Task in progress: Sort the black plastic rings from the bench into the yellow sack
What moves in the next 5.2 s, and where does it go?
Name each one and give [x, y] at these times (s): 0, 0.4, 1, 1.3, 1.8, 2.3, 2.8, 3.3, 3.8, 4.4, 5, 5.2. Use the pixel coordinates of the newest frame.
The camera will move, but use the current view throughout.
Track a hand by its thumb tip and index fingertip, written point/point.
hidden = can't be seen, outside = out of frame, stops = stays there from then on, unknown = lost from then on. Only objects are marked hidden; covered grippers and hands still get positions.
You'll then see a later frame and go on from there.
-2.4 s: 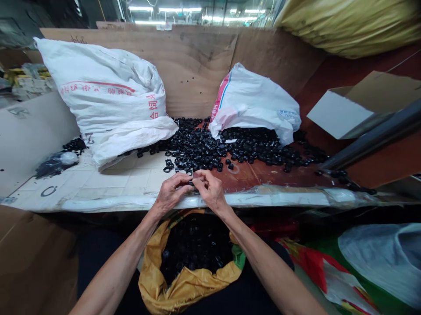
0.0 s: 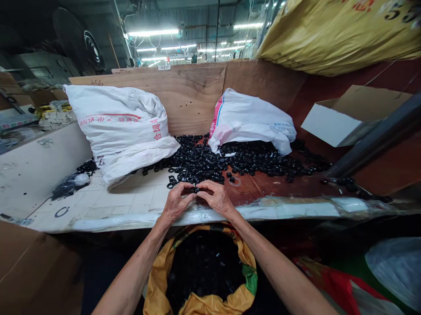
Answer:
black plastic ring: [195, 190] [195, 192] [194, 191] [194, 189] [196, 191] [194, 189] [196, 191] [196, 191] [194, 191] [196, 191] [198, 202] [196, 207]
left hand: [194, 194]/[194, 189] [196, 195]/[197, 192] [194, 195]/[197, 190] [194, 193]/[196, 189] [195, 195]/[197, 191] [195, 194]/[195, 190] [196, 195]/[195, 191] [196, 195]/[195, 192] [196, 196]/[194, 191] [195, 195]/[195, 192] [198, 206]/[199, 202] [197, 212]/[198, 207]
right hand: [199, 192]/[197, 189] [197, 190]/[197, 195] [199, 189]/[195, 195] [198, 190]/[193, 188] [199, 187]/[198, 197] [199, 192]/[194, 190] [199, 193]/[196, 188] [198, 190]/[198, 190] [198, 192]/[194, 189] [201, 188]/[205, 200] [203, 202]/[201, 204] [202, 207]/[201, 210]

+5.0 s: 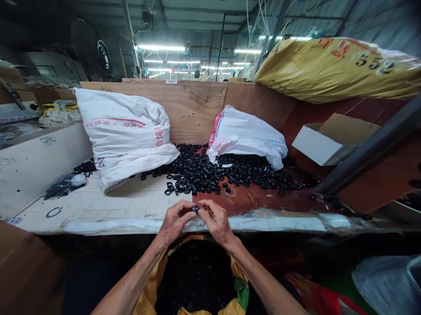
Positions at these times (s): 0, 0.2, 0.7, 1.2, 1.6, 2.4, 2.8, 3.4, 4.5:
black plastic ring: [195, 209] [194, 214] [191, 217] hidden hidden hidden hidden hidden hidden
left hand: [195, 214]/[196, 210] [195, 219]/[195, 214] [192, 222]/[192, 217] [188, 237]/[198, 231] [170, 203]/[167, 195] [184, 206]/[186, 200] stops
right hand: [200, 209]/[198, 212] [199, 214]/[198, 217] [195, 217]/[194, 219] [192, 222]/[196, 230] [199, 204]/[197, 203] [193, 202]/[190, 196] [193, 204]/[191, 201] [192, 205]/[191, 202] [191, 207]/[190, 205]

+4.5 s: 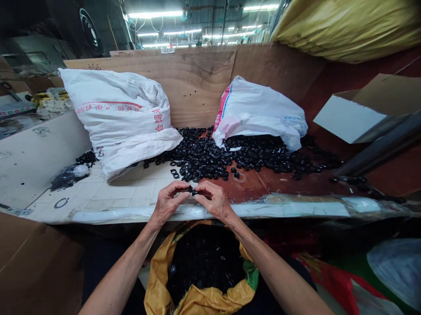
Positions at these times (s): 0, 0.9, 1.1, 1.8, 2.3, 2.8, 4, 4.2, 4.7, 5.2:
left hand: [189, 194]/[188, 187] [195, 197]/[194, 189] [194, 198]/[193, 191] [197, 198]/[195, 188] [201, 201]/[195, 190] [195, 198]/[192, 191] [185, 184]/[181, 177] [185, 186]/[186, 179] [187, 194]/[190, 187] [188, 194]/[188, 187]
right hand: [197, 195]/[195, 193] [197, 194]/[195, 191] [196, 193]/[194, 189] [195, 192]/[199, 192] [196, 196]/[199, 197] [198, 193]/[196, 196] [220, 181]/[221, 170] [212, 182]/[209, 173] [207, 186]/[204, 182] [200, 190]/[197, 184]

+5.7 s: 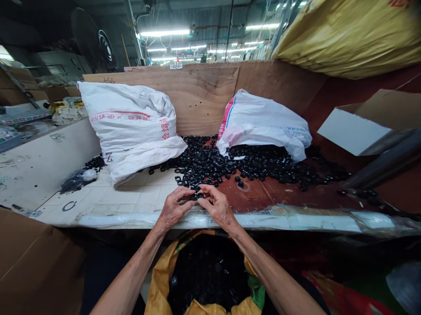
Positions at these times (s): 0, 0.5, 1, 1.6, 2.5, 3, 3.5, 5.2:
black plastic ring: [198, 196] [194, 198] [194, 198] [196, 199] [192, 204] [193, 217] [193, 233] hidden
left hand: [195, 202]/[196, 194] [194, 202]/[194, 192] [194, 204]/[195, 198] [195, 205]/[195, 199] [191, 214]/[193, 209] unknown
right hand: [201, 199]/[197, 191] [197, 200]/[195, 196] [199, 200]/[196, 197] [200, 199]/[198, 203] [196, 206]/[192, 208] unknown

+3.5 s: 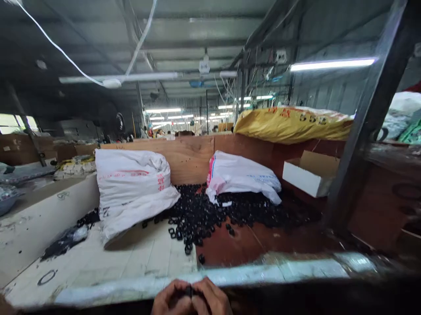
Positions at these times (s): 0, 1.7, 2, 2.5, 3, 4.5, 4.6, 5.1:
black plastic ring: hidden hidden [204, 256] [202, 249] [194, 248] [194, 249] [194, 248] [196, 247]
left hand: [189, 291]/[190, 289] [188, 259]/[193, 258] [183, 253]/[180, 245] [189, 253]/[192, 244] [195, 255]/[192, 245] [195, 254]/[194, 249] stops
right hand: [197, 289]/[192, 294] [205, 269]/[203, 263] [206, 259]/[202, 254] [199, 252]/[199, 248] [198, 251]/[195, 245] [198, 253]/[195, 249] [197, 252]/[194, 248] [198, 250]/[197, 242]

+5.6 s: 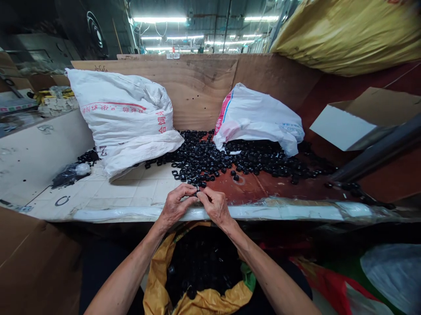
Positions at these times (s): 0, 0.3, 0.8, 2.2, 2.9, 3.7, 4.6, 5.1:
right hand: [199, 193]/[202, 203] [200, 192]/[203, 201] [200, 195]/[196, 192] [201, 195]/[197, 191] [199, 192]/[203, 202] [201, 196]/[197, 193] [200, 194]/[199, 198] [197, 193]/[196, 198]

